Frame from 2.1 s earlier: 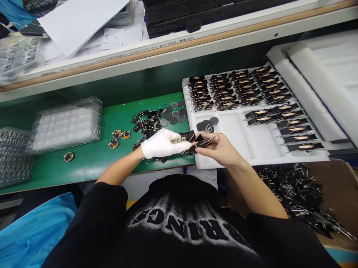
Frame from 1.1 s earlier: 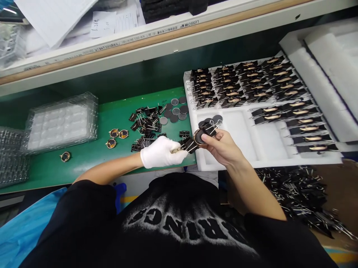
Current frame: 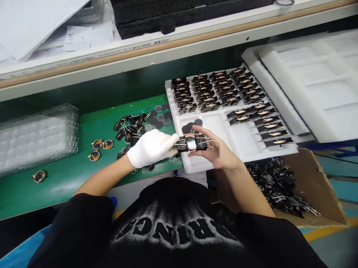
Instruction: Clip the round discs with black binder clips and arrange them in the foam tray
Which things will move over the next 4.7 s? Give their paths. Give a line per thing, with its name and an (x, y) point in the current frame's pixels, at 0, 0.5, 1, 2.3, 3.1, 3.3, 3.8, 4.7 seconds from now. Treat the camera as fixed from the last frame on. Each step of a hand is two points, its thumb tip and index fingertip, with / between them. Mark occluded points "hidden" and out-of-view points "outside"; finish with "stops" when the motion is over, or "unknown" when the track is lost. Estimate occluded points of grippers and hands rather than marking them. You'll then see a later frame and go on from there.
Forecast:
gold watch case with disc: (191, 143) (235, 133) (250, 123) hidden (245, 126) stops
black binder clip: (182, 144) (225, 135) (240, 126) (236, 129) stops
gold watch case: hidden hidden hidden (91, 159) (108, 154) (107, 147) (139, 143) (169, 139)
dark round disc: hidden (216, 140) (216, 140) (177, 148) (162, 156) (157, 159) (138, 157) (168, 144)
left hand: (177, 148)/(177, 139) (190, 151)/(196, 143) (182, 151)/(186, 144) (93, 157)/(79, 153) (115, 156)/(108, 151) (109, 147)/(105, 144) (126, 124)/(130, 121) (165, 143)/(167, 134)
right hand: (215, 160)/(194, 128) (229, 138)/(223, 134) (247, 124)/(245, 123) (194, 150)/(192, 141) unknown

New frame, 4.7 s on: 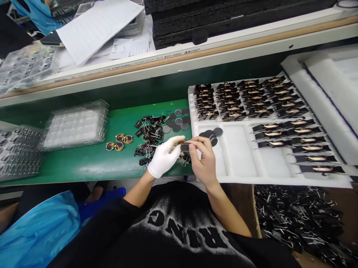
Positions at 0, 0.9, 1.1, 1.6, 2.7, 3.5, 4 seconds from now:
gold watch case: (185, 143) (185, 147) (182, 151) (192, 158) (194, 140) (187, 145) (186, 140)
dark round disc: (185, 147) (186, 146) (186, 148) (199, 158) (199, 142) hidden hidden
black binder clip: hidden hidden hidden hidden (202, 134) (189, 141) hidden
left hand: (181, 146)/(184, 138) (181, 150)/(186, 142) (177, 135)/(177, 127) (167, 115)/(161, 112) (194, 140)/(193, 140) (188, 152)/(183, 150) (186, 144)/(181, 143)
right hand: (193, 145)/(185, 143) (184, 151)/(182, 143) (186, 151)/(183, 147) (195, 159)/(191, 153) (199, 146)/(199, 138) (188, 148)/(190, 136) (190, 141)/(187, 132)

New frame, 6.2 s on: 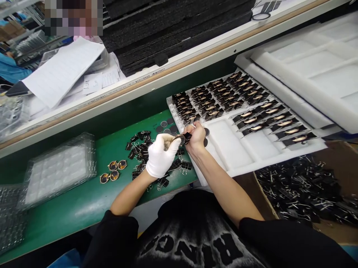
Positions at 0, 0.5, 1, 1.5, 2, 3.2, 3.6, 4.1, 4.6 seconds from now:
gold watch case: (175, 140) (176, 141) (167, 136) (153, 127) (174, 144) (174, 139) (175, 139) (201, 144) (272, 132)
dark round disc: hidden hidden (170, 135) (153, 126) hidden hidden hidden hidden hidden
black binder clip: hidden (185, 136) (176, 132) (160, 135) hidden hidden hidden hidden hidden
black binder clip: hidden hidden hidden (176, 144) (176, 137) (184, 137) (183, 138) (205, 138) hidden
left hand: (178, 140)/(172, 140) (181, 141)/(175, 141) (175, 135)/(169, 133) (159, 128)/(159, 127) (181, 148)/(180, 146) (176, 142)/(174, 137) (178, 142)/(176, 136) (193, 156)/(195, 139) (270, 137)/(257, 134)

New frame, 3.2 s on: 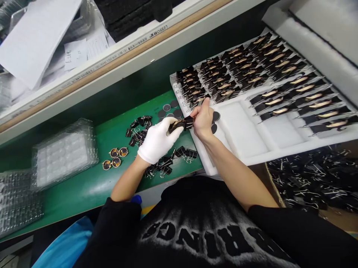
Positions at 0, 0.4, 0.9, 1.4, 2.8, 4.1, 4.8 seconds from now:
gold watch case: (178, 125) (178, 125) (207, 132) (294, 116) (284, 120) stops
black binder clip: (189, 122) (188, 123) (209, 125) hidden (271, 124) stops
gold watch case: hidden hidden hidden hidden (123, 153) (185, 133) (192, 144)
dark round disc: hidden hidden hidden hidden (210, 146) (187, 138) (193, 144)
left hand: (180, 129)/(177, 123) (182, 129)/(180, 121) (200, 145)/(203, 125) (297, 121)/(280, 118) (130, 157)/(125, 149) (183, 136)/(189, 128) (155, 130)/(148, 130)
right hand: (212, 93)/(190, 116) (210, 95)/(189, 117) (208, 119)/(204, 128) (302, 149)/(303, 139) (211, 152)/(209, 140) (187, 144)/(185, 135) (195, 144)/(195, 138)

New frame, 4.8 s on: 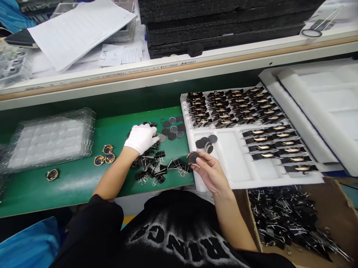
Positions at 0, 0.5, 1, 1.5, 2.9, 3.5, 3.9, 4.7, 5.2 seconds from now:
gold watch case: (193, 158) (193, 158) (193, 159) (195, 163) (208, 153) (190, 163) (195, 166) (213, 156) (211, 163)
dark round disc: (194, 158) (194, 159) (194, 162) (196, 166) (209, 156) (190, 166) (195, 169) (213, 157) (211, 164)
black binder clip: hidden (156, 131) (190, 151) (191, 153) (207, 160) (185, 169) (190, 175) (224, 155) (220, 161)
black binder clip: hidden hidden hidden hidden hidden (187, 149) (194, 155) (199, 162) (202, 167)
left hand: (159, 136)/(152, 135) (161, 134)/(157, 131) (184, 158)/(179, 148) (189, 162)/(173, 161) (163, 145)/(153, 140) (183, 150)/(175, 157) (188, 165)/(178, 157) (193, 169)/(179, 169) (196, 176)/(182, 176)
right hand: (196, 158)/(196, 153) (195, 159)/(193, 155) (193, 164)/(190, 157) (197, 165)/(194, 160) (214, 150)/(208, 149) (188, 165)/(188, 159) (194, 169)/(193, 165) (212, 162)/(210, 157) (209, 169)/(206, 165)

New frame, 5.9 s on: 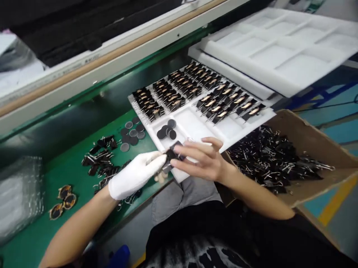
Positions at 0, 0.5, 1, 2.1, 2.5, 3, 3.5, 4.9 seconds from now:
gold watch case: (174, 154) (226, 115) (229, 116) (227, 125) stops
gold watch case: hidden hidden hidden (50, 218) (50, 218) (76, 198) (79, 193) (85, 175)
dark round disc: hidden hidden hidden hidden hidden hidden (135, 137) (148, 158)
left hand: (169, 157)/(164, 169) (233, 122)/(219, 123) (235, 121)/(222, 121) (127, 198)/(119, 179) (108, 195)/(97, 176) (86, 192)/(79, 182) (90, 190)/(89, 184) (91, 175)/(90, 176)
right hand: (178, 166)/(177, 160) (191, 163)/(187, 159) (188, 166)/(184, 162) (147, 165)/(148, 158) (150, 178)/(141, 165) (139, 157)/(133, 150) (140, 139)/(139, 140) (148, 160)/(143, 154)

